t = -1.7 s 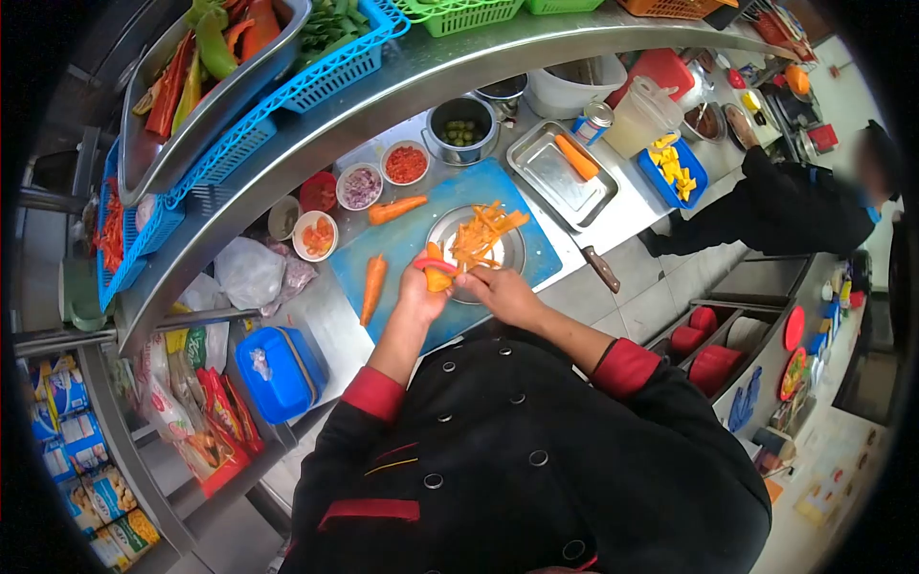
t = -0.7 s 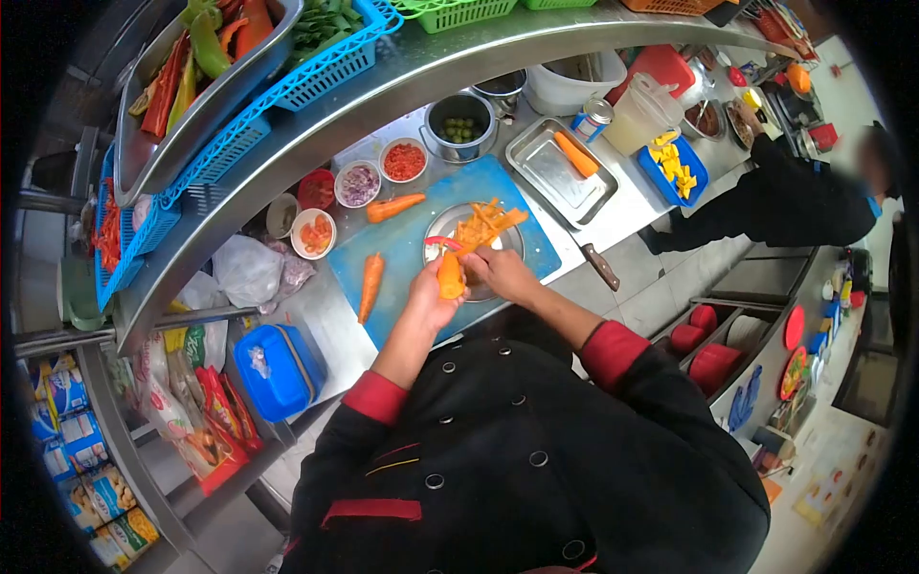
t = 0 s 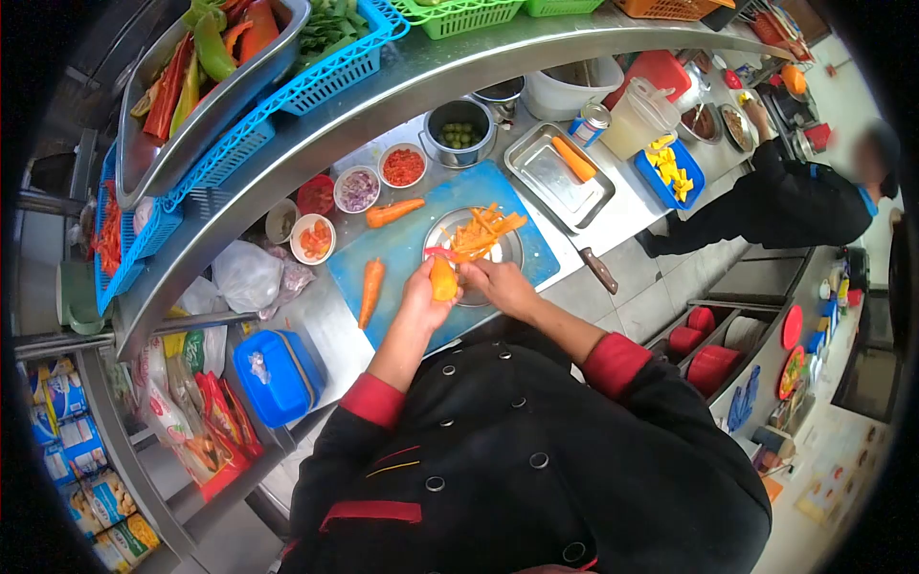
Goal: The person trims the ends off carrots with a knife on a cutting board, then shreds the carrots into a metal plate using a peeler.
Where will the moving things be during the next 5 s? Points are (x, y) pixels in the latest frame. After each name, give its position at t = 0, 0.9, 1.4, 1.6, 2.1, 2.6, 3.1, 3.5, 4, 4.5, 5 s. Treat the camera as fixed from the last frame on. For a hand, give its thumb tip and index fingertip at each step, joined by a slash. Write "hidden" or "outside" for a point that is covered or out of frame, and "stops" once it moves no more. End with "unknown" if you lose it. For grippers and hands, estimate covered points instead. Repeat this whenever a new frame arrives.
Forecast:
red vegetable peeler: (458, 258) (503, 277) (540, 238) (528, 231) (509, 256) (492, 241) (470, 258) (501, 236) (520, 237) (536, 213) (490, 241)
short stubby carrot: (444, 277) (527, 205) (562, 162) stops
long carrot: (372, 290) (372, 290) (372, 290) (372, 290) (376, 272) (429, 259) (435, 281) (466, 261) (493, 238) (511, 219) (455, 257)
left hand: (427, 255)/(443, 253) (548, 183)/(531, 174) (485, 223)/(483, 201) (425, 265)/(412, 250) (386, 274)/(367, 253) (410, 286)/(406, 272) (417, 269)/(442, 263) (457, 242)/(465, 244) (520, 264)/(489, 253) (481, 264)/(468, 255) (434, 242)/(450, 233)
right hand: (466, 266)/(471, 270) (497, 272)/(495, 279) (538, 225)/(523, 247) (527, 216)/(513, 235) (505, 247)/(503, 252) (479, 240)/(476, 248) (486, 268)/(476, 260) (501, 263)/(498, 250) (515, 247)/(505, 234) (524, 230)/(523, 218) (502, 250)/(494, 242)

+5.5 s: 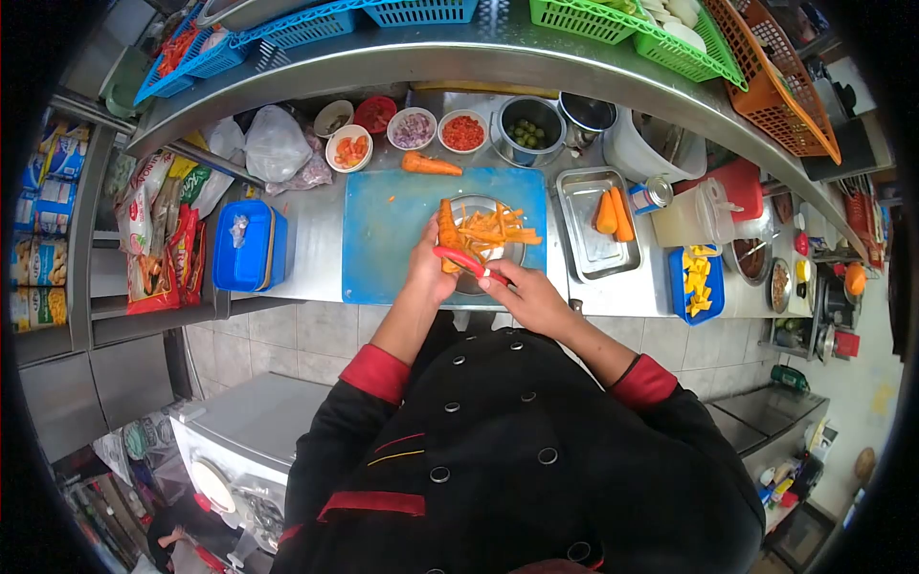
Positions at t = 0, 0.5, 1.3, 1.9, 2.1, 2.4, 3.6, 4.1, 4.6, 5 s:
red vegetable peeler: (477, 267) (476, 222) (455, 228) (448, 260) (465, 224) (446, 266) (460, 231) (453, 272) (423, 267) (463, 230)
long carrot: (448, 238) (466, 277) (445, 271) (438, 253) (439, 272) (434, 255) (447, 268) (430, 253) (402, 252) (450, 270)
left hand: (432, 217)/(448, 207) (450, 255)/(471, 257) (430, 252)/(442, 247) (420, 236)/(444, 235) (424, 252)/(449, 259) (418, 237)/(437, 239) (434, 246)/(453, 246) (416, 231)/(435, 234) (386, 236)/(402, 239) (435, 249)/(452, 254)
right hand: (485, 281)/(490, 273) (483, 230)/(485, 230) (464, 240)/(469, 241) (462, 272)/(464, 269) (471, 229)/(477, 234) (462, 273)/(462, 276) (469, 244)/(474, 245) (464, 278)/(467, 279) (432, 271)/(437, 273) (471, 234)/(473, 244)

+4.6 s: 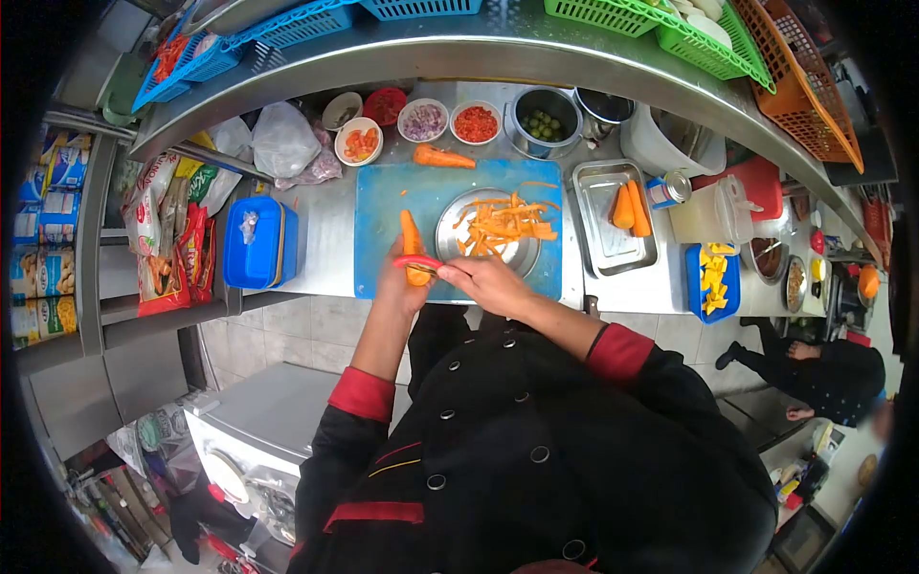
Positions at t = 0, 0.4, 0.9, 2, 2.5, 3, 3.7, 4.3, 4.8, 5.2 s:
red vegetable peeler: (435, 265) (477, 225) (467, 245) (481, 245) (466, 251) (463, 295) (460, 243) (498, 226) (473, 282) (465, 235)
long carrot: (414, 250) (462, 268) (456, 269) (453, 272) (452, 277) (441, 265) (453, 277) (466, 266) (451, 260) (454, 279)
left hand: (397, 233)/(414, 235) (447, 246)/(465, 251) (444, 247)/(463, 253) (441, 251)/(456, 251) (438, 255)/(455, 256) (425, 246)/(442, 247) (436, 254)/(451, 258) (448, 239)/(469, 242) (439, 239)/(454, 234) (441, 258)/(457, 262)
right hand: (444, 270)/(450, 271) (485, 230)/(487, 240) (480, 252)/(481, 256) (490, 253)/(490, 265) (473, 258)/(477, 260) (473, 304)/(482, 305) (464, 250)/(469, 255) (498, 242)/(502, 249) (483, 291)/(489, 288) (468, 238)/(472, 245)

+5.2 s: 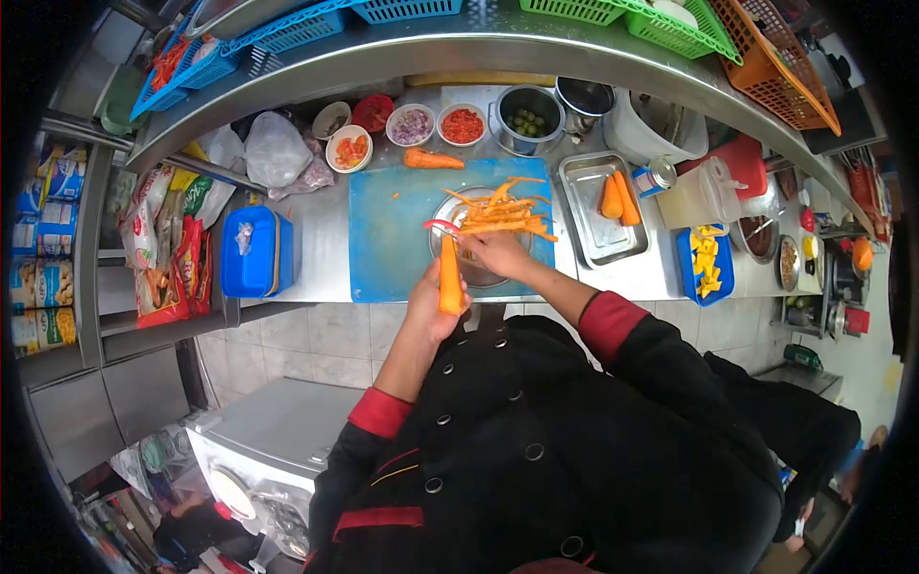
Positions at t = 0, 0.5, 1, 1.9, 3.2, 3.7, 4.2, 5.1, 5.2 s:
red vegetable peeler: (458, 232) (454, 277) (464, 227) (456, 264) (456, 239) (469, 270) (557, 271) (568, 276) (567, 279)
long carrot: (449, 276) (431, 257) (454, 269) (438, 267) (445, 278) (535, 253) (606, 221) stops
pile of carrot peelings: (501, 214) (501, 214) (501, 214) (501, 214) (501, 214) (501, 214) (501, 214) (499, 230) (494, 235)
left hand: (436, 255)/(451, 258) (414, 242)/(428, 238) (435, 250)/(455, 254) (418, 247)/(437, 249) (427, 260)/(448, 262) (550, 248)/(543, 223) (469, 163)/(469, 148) (523, 223)/(534, 207) (501, 247)/(515, 232)
right hand: (460, 234)/(465, 242) (463, 284)/(473, 288) (465, 234)/(472, 244) (469, 269)/(476, 277) (461, 247)/(466, 251) (491, 278)/(499, 297) (562, 272)/(547, 293) (553, 278)/(550, 286) (553, 280)/(550, 289)

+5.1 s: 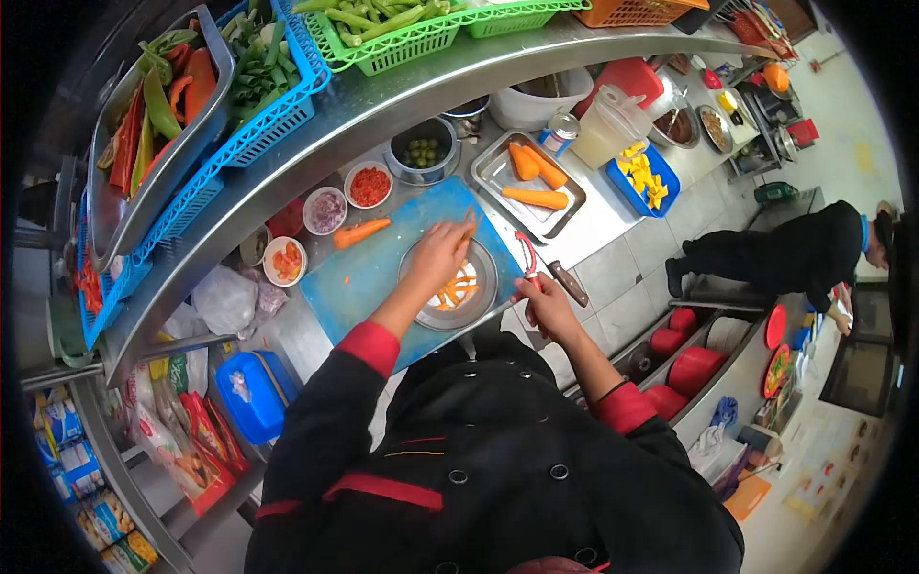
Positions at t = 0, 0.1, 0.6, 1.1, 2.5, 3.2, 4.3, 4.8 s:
red vegetable peeler: (531, 268) (532, 272) (534, 286) (529, 292) (514, 296) (499, 297) (439, 289) (442, 319)
medium tapered carrot: (359, 232) (359, 232) (359, 232) (359, 232) (359, 232) (372, 248) (427, 310) (411, 310)
left hand: (468, 245)/(469, 226) (461, 276)/(465, 257) (347, 257)/(342, 253) (370, 274)/(364, 275) (325, 279)/(320, 268) (379, 267)/(362, 251) (410, 298)/(419, 285) (391, 303)/(407, 297)
right hand: (520, 278)/(521, 285) (521, 281)/(522, 288) (523, 297)/(522, 302) (517, 303)/(516, 305) (503, 306)/(503, 312) (493, 303)/(492, 313) (454, 298)/(458, 300) (455, 322)/(461, 322)

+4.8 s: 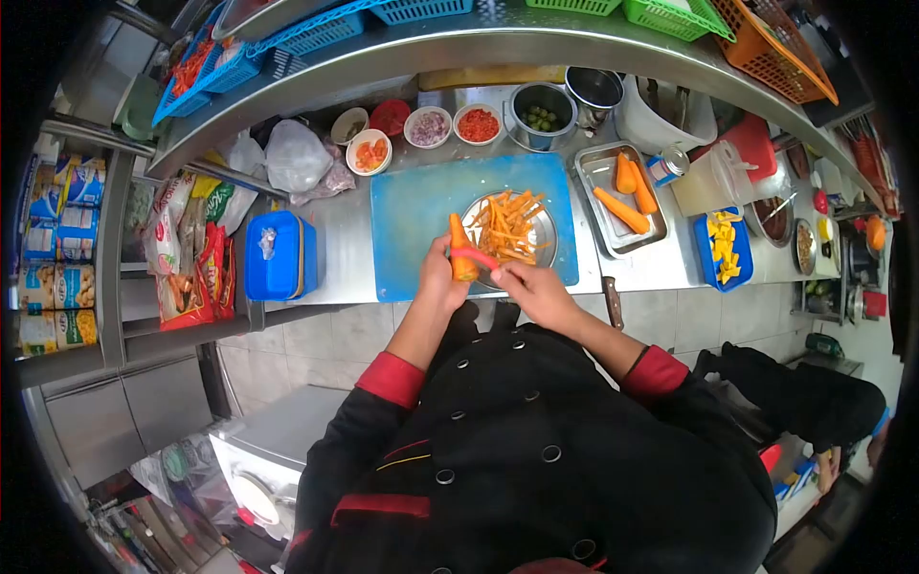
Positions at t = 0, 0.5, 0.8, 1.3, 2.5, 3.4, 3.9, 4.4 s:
red vegetable peeler: (488, 261) (484, 239) (494, 235) (509, 230) (485, 230) (493, 222) (493, 225) (483, 255)
medium tapered carrot: (461, 250) (472, 261) (469, 257) (478, 260) (473, 257) (470, 245) (481, 260) (463, 245)
left hand: (448, 228)/(465, 231) (456, 239)/(474, 240) (457, 237)/(474, 237) (466, 237)/(487, 242) (461, 234)/(478, 235) (457, 222)/(472, 222) (468, 234)/(487, 237) (445, 223)/(463, 222)
right hand: (499, 268)/(503, 275) (491, 247)/(494, 255) (498, 241)/(502, 257) (508, 234)/(514, 243) (492, 235)/(497, 243) (496, 227)/(504, 241) (499, 229)/(503, 241) (491, 262)/(500, 271)

